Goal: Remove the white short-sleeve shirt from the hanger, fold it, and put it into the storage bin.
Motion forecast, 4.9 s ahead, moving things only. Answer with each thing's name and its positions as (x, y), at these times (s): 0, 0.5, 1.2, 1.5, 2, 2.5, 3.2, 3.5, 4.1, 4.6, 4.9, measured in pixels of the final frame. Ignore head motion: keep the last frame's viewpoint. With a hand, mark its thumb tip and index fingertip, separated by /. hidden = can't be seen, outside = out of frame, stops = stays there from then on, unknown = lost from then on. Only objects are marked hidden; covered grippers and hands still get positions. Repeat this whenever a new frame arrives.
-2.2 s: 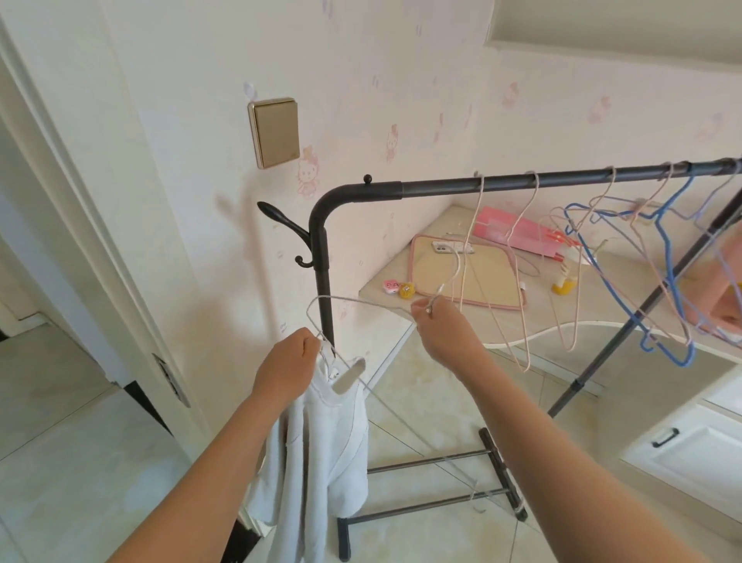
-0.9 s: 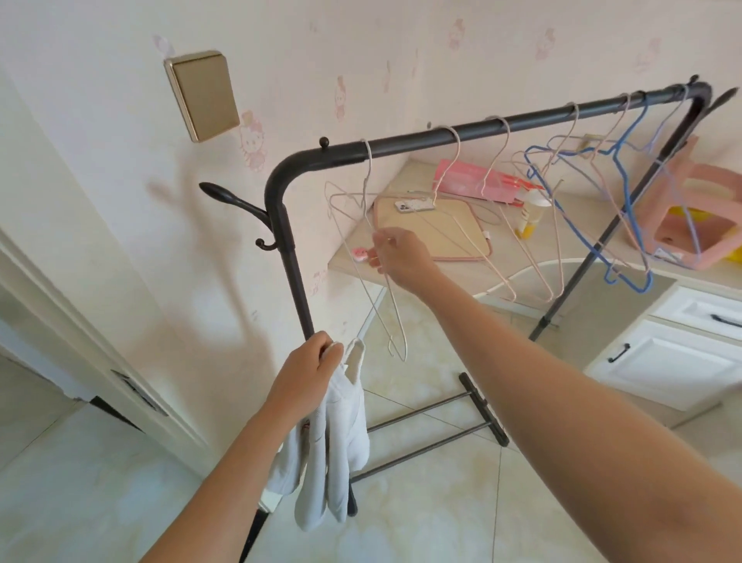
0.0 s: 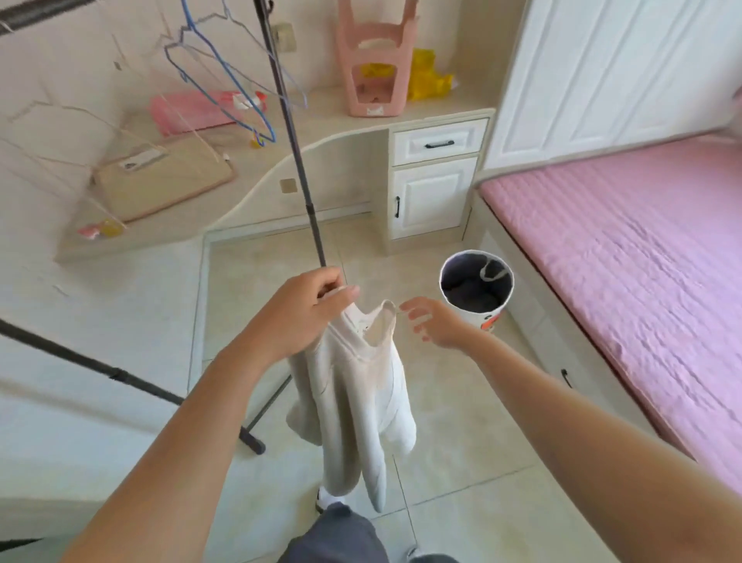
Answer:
white short-sleeve shirt: (351, 395) (506, 333) (698, 318) outside outside outside outside outside outside outside (729, 375)
left hand: (358, 287)/(330, 307) (539, 215)/(496, 232) (622, 240)/(619, 247) (709, 223)/(724, 237) outside outside (714, 333)/(725, 330) (659, 352)/(678, 344) (618, 313)/(634, 321) (608, 303)/(623, 309) (592, 326)/(606, 328)
right hand: (429, 329)/(403, 314) (577, 327)/(577, 322) outside outside outside outside outside (708, 407)/(733, 403) (735, 466)/(729, 448) outside outside

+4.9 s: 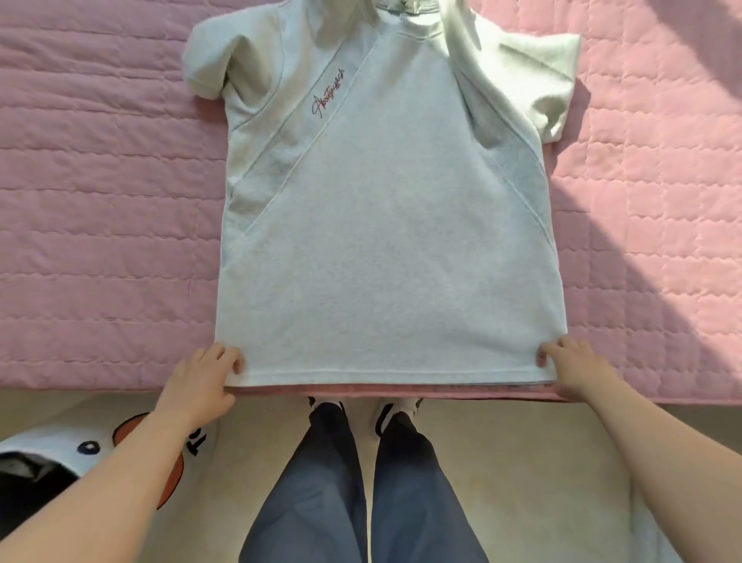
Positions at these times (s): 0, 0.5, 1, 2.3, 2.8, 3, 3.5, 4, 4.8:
white short-sleeve shirt: (388, 203) (396, 200) (396, 200) (363, 185) (353, 180) (362, 184) (383, 182) (418, 212) (427, 196)
left hand: (222, 391)/(236, 372) (248, 271)/(247, 256) (233, 114)/(218, 112) (204, 121)/(211, 108) (195, 113)/(177, 108) (217, 135)/(211, 126) (265, 172)/(257, 106) (308, 247)/(315, 210) (339, 330)/(341, 311)
right hand: (563, 376)/(541, 365) (459, 265)/(431, 267) (316, 151)/(309, 117) (253, 64)/(209, 4) (237, 33)/outside (179, 101)/(228, 56) (277, 69)/(266, 61) (354, 130)/(362, 130) (341, 227)/(346, 241)

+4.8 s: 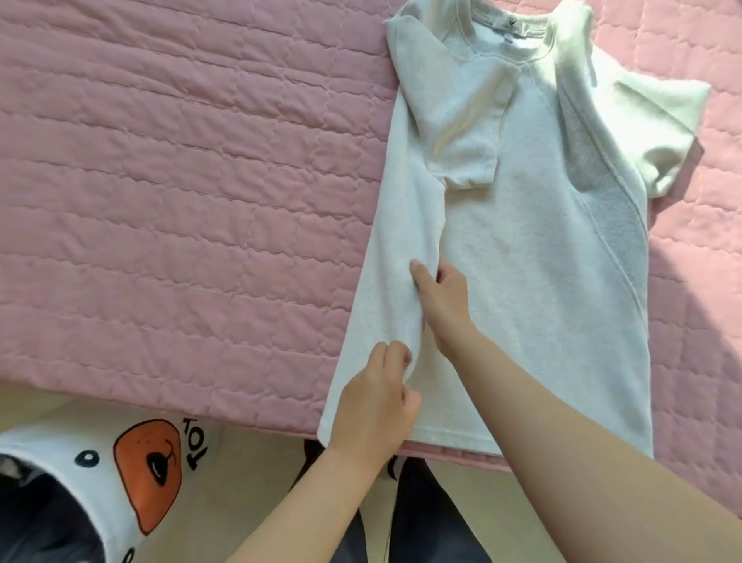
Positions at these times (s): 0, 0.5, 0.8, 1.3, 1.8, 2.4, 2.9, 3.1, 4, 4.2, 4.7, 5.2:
white short-sleeve shirt: (504, 238) (510, 245) (516, 255) (510, 227) (511, 206) (507, 198) (509, 217) (504, 218) (490, 234) (503, 231) (511, 231) (512, 241)
left hand: (400, 384)/(406, 364) (439, 451)/(442, 413) (416, 349)/(420, 332) (433, 202)/(422, 121) (432, 184)/(416, 81) (430, 185)/(418, 82) (430, 185)/(418, 82) (426, 183)/(421, 92) (481, 193)/(487, 142) (491, 199)/(510, 148) (528, 212)/(550, 140) (527, 210)/(586, 159)
right hand: (414, 262)/(413, 277) (438, 335)/(440, 320) (454, 261)/(450, 276) (480, 94)/(478, 109) (507, 57)/(527, 12) outside (516, 80)/(545, 49) (510, 97)/(534, 98) (694, 160)/(677, 174) (642, 152)/(626, 156) (620, 163)/(630, 149) (697, 157)/(731, 174)

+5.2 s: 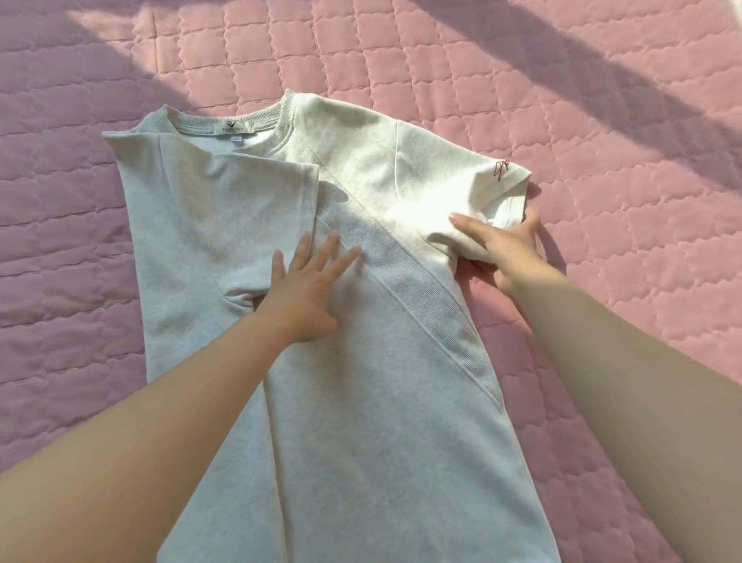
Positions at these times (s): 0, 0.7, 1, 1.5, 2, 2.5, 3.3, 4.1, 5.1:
white short-sleeve shirt: (330, 342) (334, 342) (318, 339) (278, 343) (285, 333) (276, 328) (279, 358) (275, 356) (262, 360)
left hand: (321, 312)/(354, 240) (332, 316)/(366, 252) (337, 235)/(339, 224) (267, 206)/(264, 215) (239, 213)/(232, 219) (183, 196)/(183, 207) (261, 350)/(232, 325) outside outside
right hand: (446, 210)/(506, 199) (466, 217)/(479, 222) (401, 194)/(423, 134) (294, 307)/(298, 270) (352, 164)/(339, 116) (329, 128)/(349, 81) (331, 435)/(340, 383) outside (288, 422)/(293, 389)

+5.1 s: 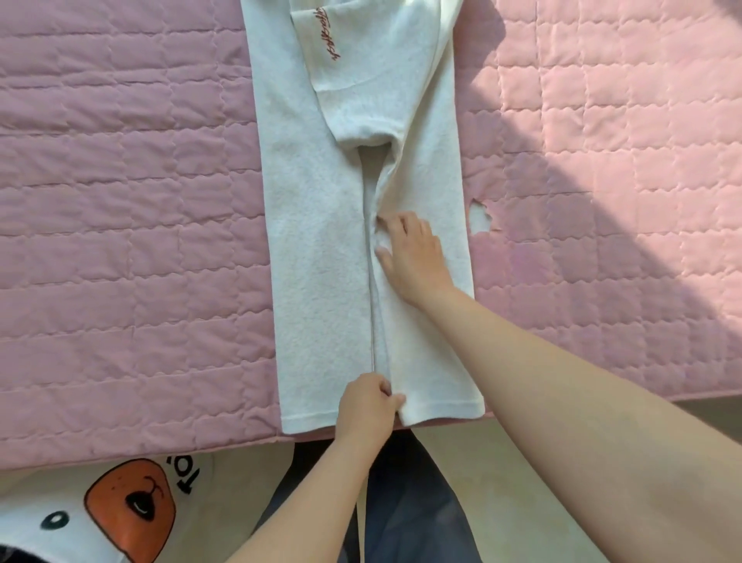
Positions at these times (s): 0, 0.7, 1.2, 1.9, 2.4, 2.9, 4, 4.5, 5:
white short-sleeve shirt: (365, 186) (365, 186) (360, 150) (362, 115) (359, 128) (355, 118) (356, 131) (368, 288) (366, 197)
left hand: (405, 390)/(399, 395) (265, 336)/(323, 304) (289, 243)/(291, 257) (255, 160)/(255, 148) (270, 150)/(267, 157) (333, 173)/(322, 120) (239, 226)/(305, 174) (248, 390)/(310, 338) (257, 167)/(253, 214)
right hand: (379, 245)/(382, 222) (481, 298)/(426, 285) (454, 246)/(457, 260) (503, 171)/(495, 201) (449, 175)/(454, 167) (402, 174)/(404, 127) (485, 211)/(418, 172) (480, 355)/(424, 339) (460, 187)/(462, 197)

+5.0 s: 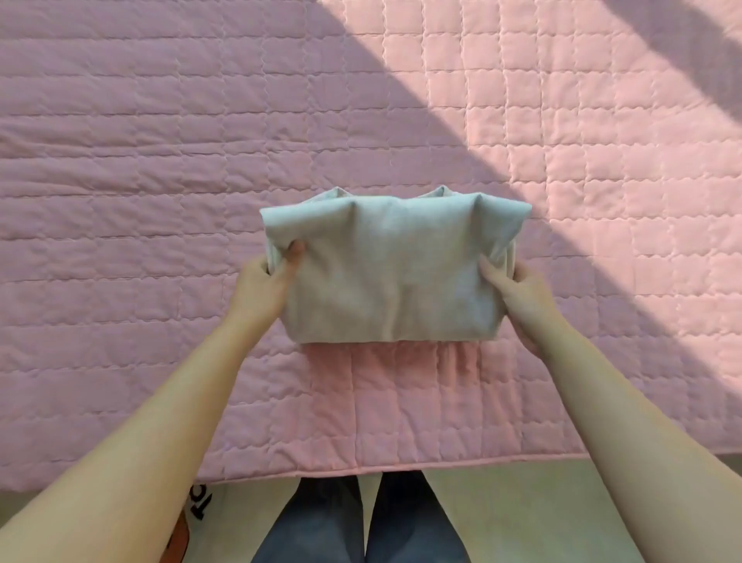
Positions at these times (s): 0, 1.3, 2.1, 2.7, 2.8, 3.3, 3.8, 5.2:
white short-sleeve shirt: (392, 267) (389, 261) (362, 306) (174, 515) outside outside outside (110, 549)
left hand: (303, 243)/(296, 278) (343, 265)/(303, 229) (273, 321)/(259, 325) outside outside outside outside outside
right hand: (473, 262)/(474, 268) (436, 259)/(462, 226) (431, 269)/(442, 257) (232, 423)/(232, 416) (173, 465)/(172, 467) outside outside (83, 528)/(78, 515)

